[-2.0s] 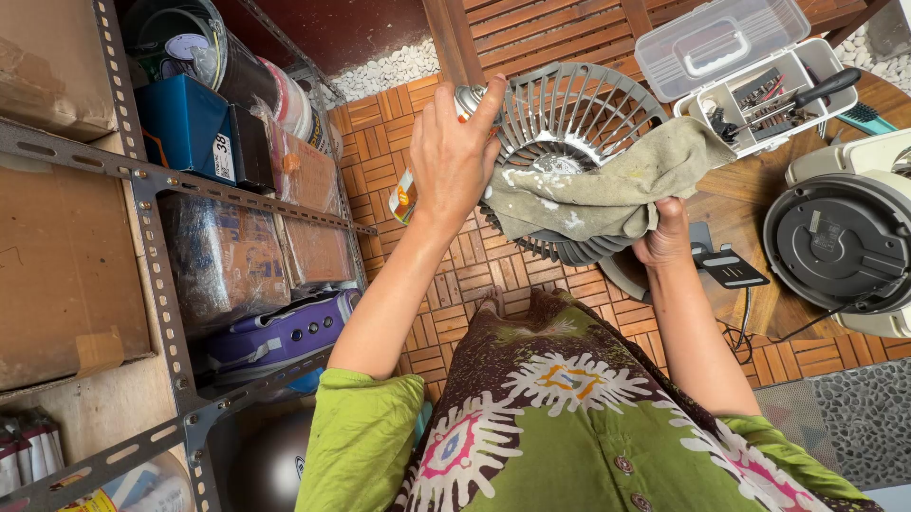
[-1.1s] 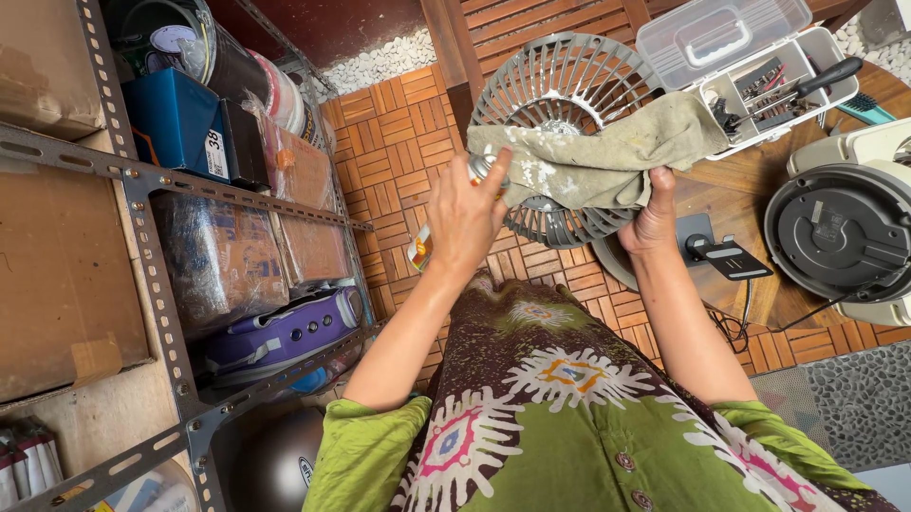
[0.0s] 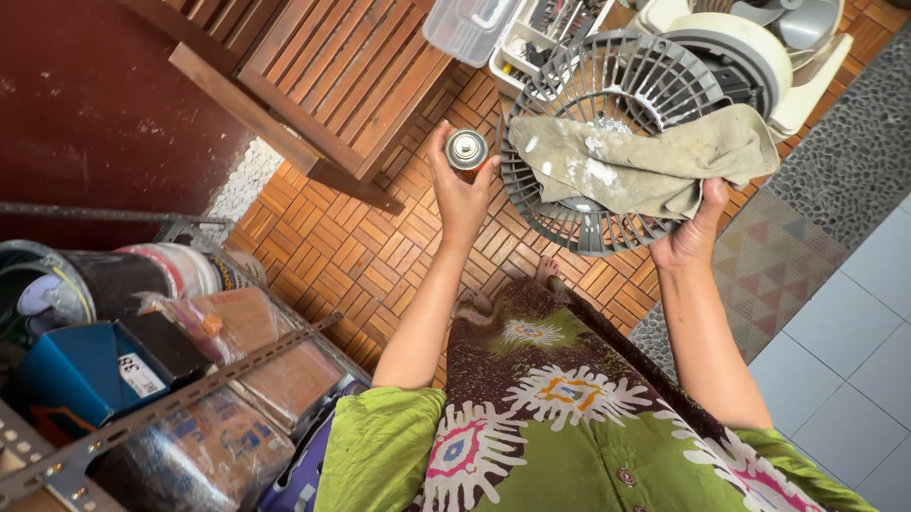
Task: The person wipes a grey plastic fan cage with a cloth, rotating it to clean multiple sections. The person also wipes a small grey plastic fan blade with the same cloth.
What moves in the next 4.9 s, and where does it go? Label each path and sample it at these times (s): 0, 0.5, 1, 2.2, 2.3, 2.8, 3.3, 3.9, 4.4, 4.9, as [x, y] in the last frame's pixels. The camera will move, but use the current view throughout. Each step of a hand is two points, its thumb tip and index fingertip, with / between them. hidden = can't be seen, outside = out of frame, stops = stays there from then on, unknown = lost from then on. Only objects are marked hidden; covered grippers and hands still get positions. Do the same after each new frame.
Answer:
grey plastic fan cage: [612, 142] [585, 176] [588, 165] [591, 122] [585, 133] [598, 128] [612, 140] [619, 166] [630, 165] [646, 161]
pale grey-green cloth: [641, 162] [608, 196] [608, 185] [541, 193] [538, 187] [551, 201] [573, 170] [556, 201] [567, 194] [572, 198]
aerosol spray can: [465, 152] hidden hidden [751, 168] [751, 168] [751, 168] hidden hidden hidden hidden
left hand: [496, 159]/[444, 125] [475, 169]/[487, 155] [490, 176]/[494, 147] [574, 200]/[601, 170] [565, 192]/[588, 166] [580, 211]/[598, 194] [589, 199]/[599, 176] [612, 218]/[625, 210] [621, 216]/[630, 203] [603, 233]/[622, 225]
right hand: [715, 178]/[690, 145] [681, 205]/[655, 174] [684, 191]/[656, 164] [682, 147]/[657, 128] [676, 154]/[658, 130] [693, 144]/[655, 135] [707, 159]/[689, 128] [696, 165]/[679, 122] [708, 168]/[695, 129] [735, 165]/[720, 131]

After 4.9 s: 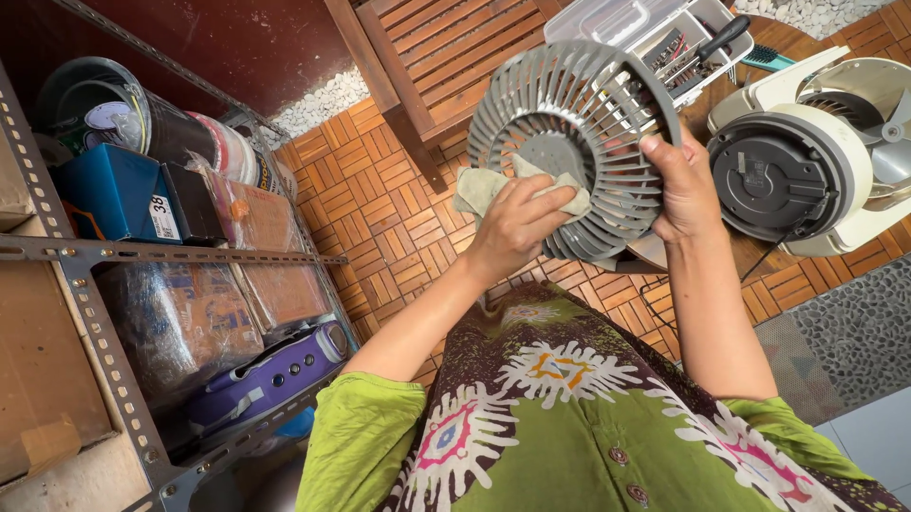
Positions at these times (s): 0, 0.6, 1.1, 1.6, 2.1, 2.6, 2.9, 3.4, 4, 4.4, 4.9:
grey plastic fan cage: [572, 148] [588, 136] [611, 108] [600, 100] [602, 110] [598, 121] [612, 118] [614, 102] [658, 86] [663, 87] [665, 92]
pale grey-green cloth: [512, 192] [523, 169] [518, 188] [533, 184] [546, 168] [530, 127] [535, 191] [552, 195] [583, 219] [589, 213] [598, 197]
left hand: [546, 221]/[562, 210] [534, 183]/[562, 162] [536, 196]/[566, 178] [526, 202]/[547, 176] [545, 194]/[561, 158] [523, 170]/[540, 132] [549, 219]/[578, 201] [571, 236]/[584, 210] [572, 245]/[592, 218] [588, 237]/[605, 205] [583, 235]/[608, 198]
right hand: [648, 139]/[633, 112] [679, 151]/[659, 123] [675, 143]/[691, 92] [669, 143]/[684, 98] [676, 153]/[675, 110] [681, 168]/[657, 122] [702, 163]/[672, 120] [708, 136]/[669, 125] [766, 127]/[722, 104] [770, 129]/[731, 107] [755, 128]/[708, 125]

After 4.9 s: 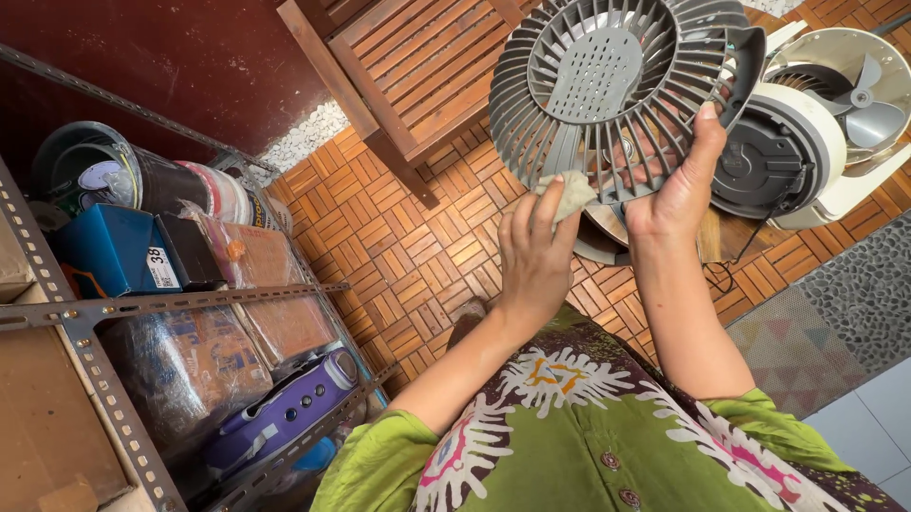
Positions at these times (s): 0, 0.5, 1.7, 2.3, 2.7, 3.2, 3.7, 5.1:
grey plastic fan cage: [623, 82] [619, 101] [609, 88] [614, 92] [617, 87] [611, 88] [630, 76] [637, 82]
pale grey-green cloth: [569, 193] [562, 176] [555, 197] [540, 171] [537, 186] [543, 168] [566, 195] [559, 206]
left hand: [560, 233]/[579, 195] [547, 211]/[562, 184] [556, 201]/[547, 167] [551, 172]/[551, 151] [544, 180]/[536, 167] [546, 167]/[542, 144] [568, 182]/[563, 161] [568, 181]/[555, 178]
right hand: [715, 109]/[670, 110] [705, 113]/[681, 117] [682, 79]/[674, 75] [671, 93]/[672, 81] [658, 102]/[682, 71] [670, 105]/[671, 90] [704, 101]/[690, 92] [702, 116]/[707, 86]

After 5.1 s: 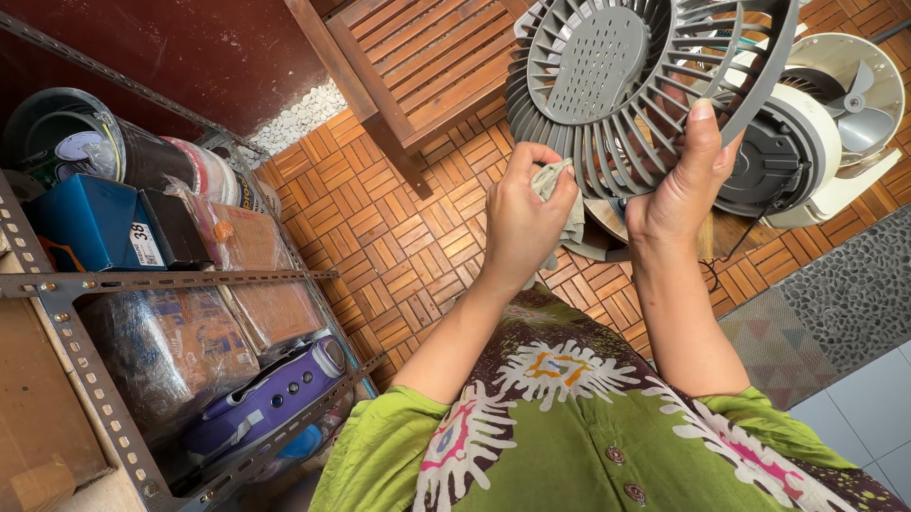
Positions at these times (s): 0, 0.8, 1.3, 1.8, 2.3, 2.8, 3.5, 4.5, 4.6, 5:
grey plastic fan cage: [643, 74] [658, 82] [650, 84] [662, 75] [656, 73] [653, 81] [658, 65] [636, 108] [638, 102] [658, 103]
pale grey-green cloth: [559, 196] [567, 174] [568, 175] [594, 225] [593, 157] [595, 219] [597, 222] [623, 122] [621, 123] [581, 129]
left hand: [569, 171]/[556, 168] [567, 159]/[563, 139] [570, 154]/[564, 142] [588, 195]/[584, 181] [586, 148]/[588, 119] [596, 194]/[592, 178] [587, 212]/[589, 189] [608, 89]/[602, 62] [607, 112]/[605, 83] [581, 96]/[587, 71]
right hand: [706, 110]/[712, 81] [697, 121]/[724, 85] [694, 115]/[703, 94] [716, 106]/[715, 97] [700, 95]/[709, 78] [699, 100]/[699, 91] [724, 79]/[716, 71] [698, 97]/[687, 89] [700, 100]/[690, 93] [709, 113]/[703, 100]

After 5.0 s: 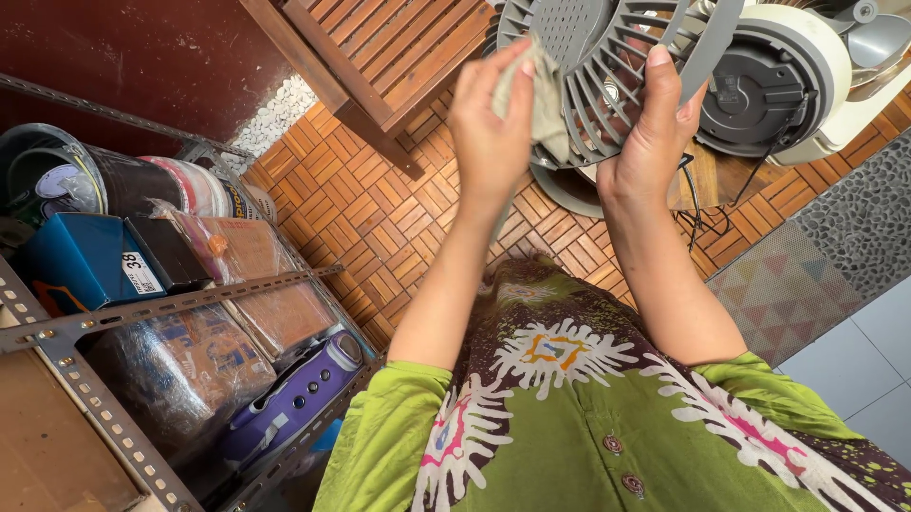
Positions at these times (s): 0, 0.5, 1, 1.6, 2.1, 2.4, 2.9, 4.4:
grey plastic fan cage: [612, 51] [583, 50] [583, 47] [637, 26] [661, 17] [653, 28] [679, 32] [635, 69]
pale grey-green cloth: [535, 94] [506, 73] [559, 82] [578, 122] [589, 120] [589, 47] [483, 61] [473, 111]
left hand: [528, 59]/[531, 30] outside [558, 88]/[553, 39] [583, 127]/[583, 85] [589, 126]/[599, 85] [588, 85]/[611, 30] [470, 3]/outside [444, 75]/[472, 58]
right hand: [665, 55]/[659, 40] [648, 50]/[626, 54] [690, 26]/[672, 16] [707, 45]/[704, 25] [733, 40]/[741, 12] [733, 13]/outside [855, 16]/[794, 15] [756, 105]/[716, 62]

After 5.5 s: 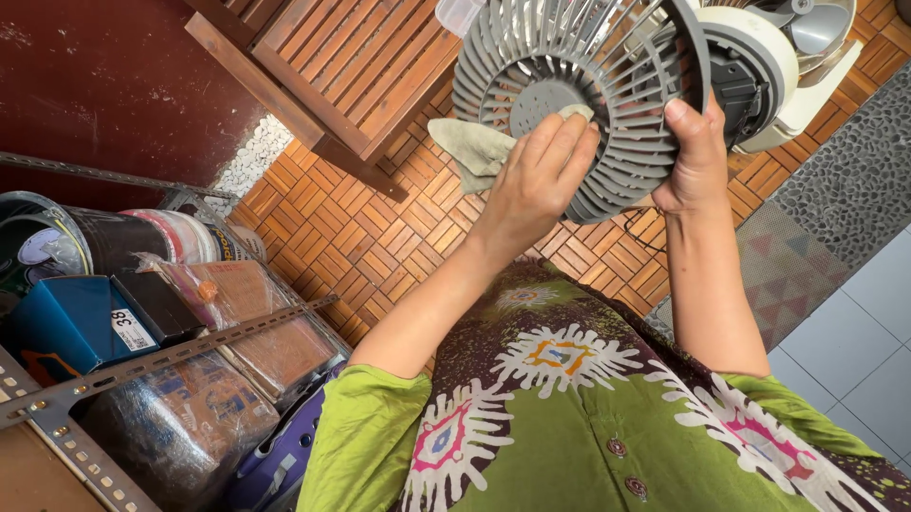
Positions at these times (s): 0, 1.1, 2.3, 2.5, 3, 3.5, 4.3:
grey plastic fan cage: [584, 97] [610, 55] [704, 119] [667, 148] [670, 190] [617, 151] [594, 113]
pale grey-green cloth: [487, 148] [578, 180] [560, 83] [545, 114] [565, 164] [425, 166] [535, 123]
left hand: [569, 159]/[586, 117] [654, 184]/[696, 160] [550, 110]/[555, 77] [608, 104]/[622, 67] [620, 149]/[648, 109] [406, 135]/[414, 117] [542, 141]/[549, 123]
right hand: [675, 105]/[658, 67] [625, 125]/[608, 105] [571, 169]/[559, 177] [578, 179]/[547, 174] [632, 158]/[596, 143] [725, 108]/[689, 92] [677, 167]/[698, 142]

